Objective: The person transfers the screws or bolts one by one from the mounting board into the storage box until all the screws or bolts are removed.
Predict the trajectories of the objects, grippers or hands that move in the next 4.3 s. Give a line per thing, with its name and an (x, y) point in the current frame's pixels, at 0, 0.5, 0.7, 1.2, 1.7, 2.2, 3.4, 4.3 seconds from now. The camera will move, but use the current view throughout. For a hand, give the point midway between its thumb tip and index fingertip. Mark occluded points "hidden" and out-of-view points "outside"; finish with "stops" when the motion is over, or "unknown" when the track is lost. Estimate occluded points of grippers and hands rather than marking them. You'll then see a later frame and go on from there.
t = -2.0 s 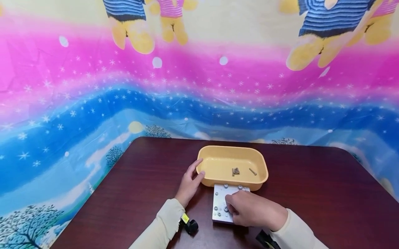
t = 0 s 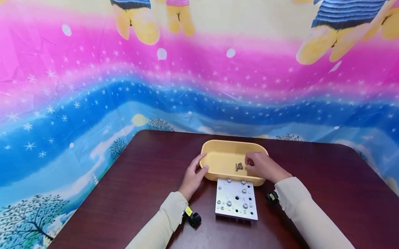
right hand: (249, 167) (248, 167) (248, 168) (247, 167) (246, 161) (235, 183) (225, 208) (227, 207)

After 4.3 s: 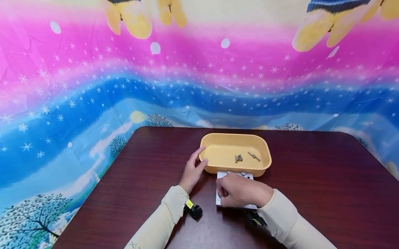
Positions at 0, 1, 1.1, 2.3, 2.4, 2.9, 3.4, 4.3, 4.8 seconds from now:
small silver screw: hidden (222, 196) (222, 196) (242, 160) (244, 158) (246, 157) (243, 158) stops
right hand: (226, 200) (227, 196) (228, 196) (248, 161) (250, 159) (250, 157) (247, 158) stops

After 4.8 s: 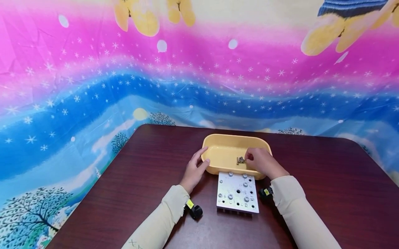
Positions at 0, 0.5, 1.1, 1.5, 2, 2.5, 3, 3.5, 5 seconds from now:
right hand: (249, 162) (249, 162) (248, 160) (244, 159) (231, 174) (223, 193) (223, 197) stops

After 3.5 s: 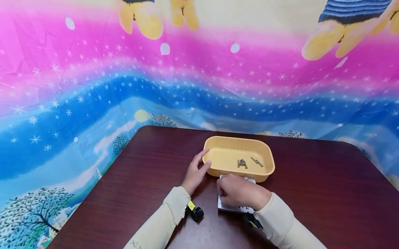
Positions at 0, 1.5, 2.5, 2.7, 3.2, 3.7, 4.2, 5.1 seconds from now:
silver socket screw: hidden hidden hidden hidden hidden (226, 188) (241, 171) (251, 164)
right hand: (224, 199) (226, 198) (226, 198) (227, 197) (225, 196) (232, 186) (245, 170) (255, 166)

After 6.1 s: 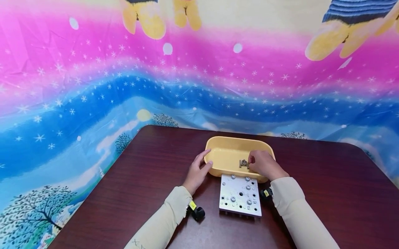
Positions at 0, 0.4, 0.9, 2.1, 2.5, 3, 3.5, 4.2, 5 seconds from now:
right hand: (253, 166) (252, 166) (252, 166) (241, 164) (232, 178) (228, 185) (227, 186) (228, 184) (228, 183)

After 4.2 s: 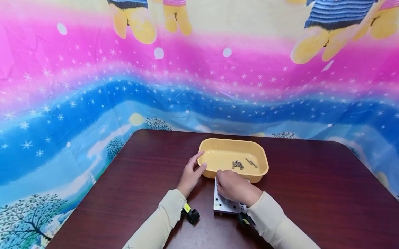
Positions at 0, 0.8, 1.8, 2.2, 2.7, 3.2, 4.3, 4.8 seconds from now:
thin silver screw: (218, 184) (218, 183) (220, 179) (229, 174) (243, 160) (246, 162) (244, 166) (244, 166)
right hand: (221, 185) (222, 183) (223, 179) (234, 172) (248, 162) (250, 163) (248, 167) (250, 161)

